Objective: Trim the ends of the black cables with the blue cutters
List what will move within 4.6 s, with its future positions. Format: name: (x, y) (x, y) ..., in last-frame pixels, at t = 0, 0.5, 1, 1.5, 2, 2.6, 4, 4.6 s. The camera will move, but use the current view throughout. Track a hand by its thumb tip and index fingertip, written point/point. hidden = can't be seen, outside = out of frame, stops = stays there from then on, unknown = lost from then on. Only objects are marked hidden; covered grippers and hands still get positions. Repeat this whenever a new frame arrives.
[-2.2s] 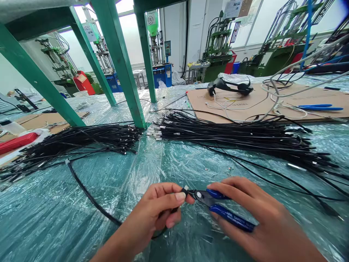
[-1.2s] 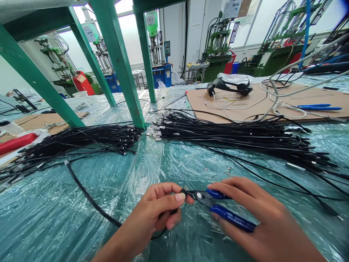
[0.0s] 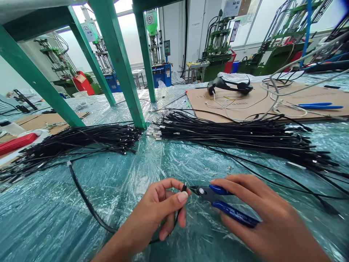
left hand: (190, 189)/(188, 195) (192, 193)/(188, 195) (192, 192)/(190, 195) (194, 192)/(189, 197) (196, 193)/(188, 195) (195, 194)/(186, 194) (198, 195)/(187, 193) (197, 199)/(186, 192)

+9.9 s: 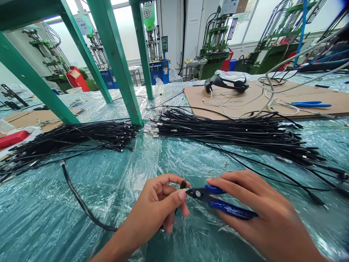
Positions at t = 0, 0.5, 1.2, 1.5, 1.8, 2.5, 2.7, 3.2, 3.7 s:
blue-handled cutters: (216, 199) (215, 191) (215, 192) (218, 192) (215, 192) (215, 193) (219, 189) (214, 193) (215, 193)
left hand: (190, 186)/(188, 190) (191, 185)/(189, 188) (191, 185)/(190, 188) (191, 185)/(191, 189) (191, 185)/(192, 189) (190, 186)/(198, 190) (189, 185)/(198, 189) (192, 185)/(191, 190) (192, 186)/(191, 189)

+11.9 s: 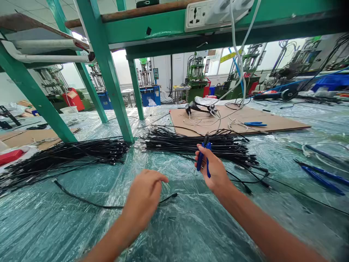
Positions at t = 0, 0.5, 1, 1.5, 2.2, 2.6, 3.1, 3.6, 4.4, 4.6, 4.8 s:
blue-handled cutters: (204, 154) (193, 171) (189, 184) (190, 185) (190, 186) stops
black cable with white connector: (113, 207) (118, 204) (118, 209) (117, 213) stops
left hand: (164, 181)/(166, 177) (169, 183)/(171, 183) (169, 177)/(169, 184) (170, 178)/(168, 184) (170, 180)/(170, 190) (170, 180)/(171, 187) stops
right hand: (197, 146)/(193, 147) (188, 173)/(188, 164) (192, 185)/(186, 176) (190, 187)/(186, 178) (193, 187)/(187, 178) (191, 188)/(185, 178) (190, 187)/(184, 179) (192, 188)/(184, 178) (191, 187)/(185, 179) (193, 187)/(186, 179) (195, 187)/(186, 179)

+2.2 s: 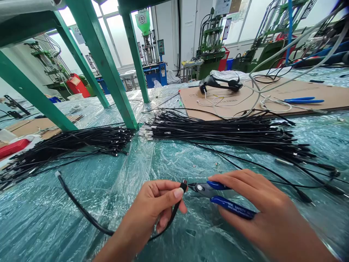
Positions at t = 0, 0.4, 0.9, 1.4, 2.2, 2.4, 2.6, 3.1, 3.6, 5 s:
left hand: (188, 186)/(188, 200) (188, 188)/(189, 193) stops

